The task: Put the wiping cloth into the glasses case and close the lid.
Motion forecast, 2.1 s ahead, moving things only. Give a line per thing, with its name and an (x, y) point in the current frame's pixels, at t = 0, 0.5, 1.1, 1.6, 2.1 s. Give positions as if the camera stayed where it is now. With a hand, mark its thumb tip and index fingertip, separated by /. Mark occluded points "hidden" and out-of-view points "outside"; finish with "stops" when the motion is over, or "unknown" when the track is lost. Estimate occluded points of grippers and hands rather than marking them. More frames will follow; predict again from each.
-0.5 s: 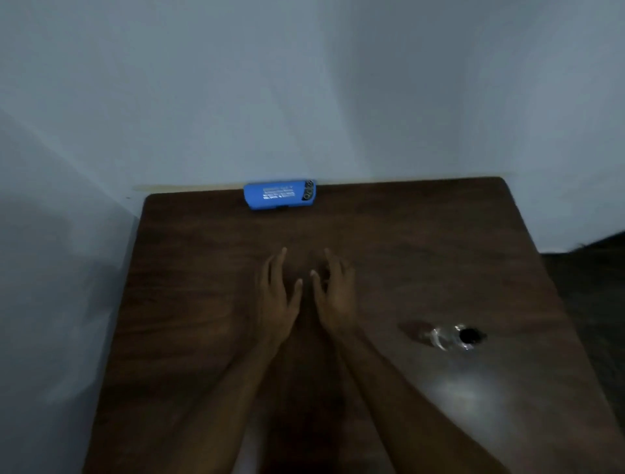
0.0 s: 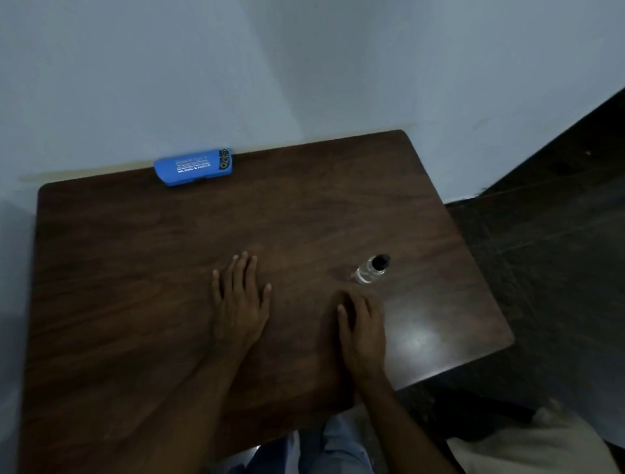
small clear bottle with black cap: (371, 269) (370, 270) (320, 218) (258, 147) (249, 142)
left hand: (265, 286)/(250, 260) (264, 285)/(247, 259) (245, 228)/(229, 206) (248, 190)/(242, 160) (249, 187)/(244, 167)
right hand: (342, 307)/(348, 293) (354, 282)/(378, 275) (309, 234)/(325, 224) (248, 167)/(263, 149) (244, 159)/(255, 147)

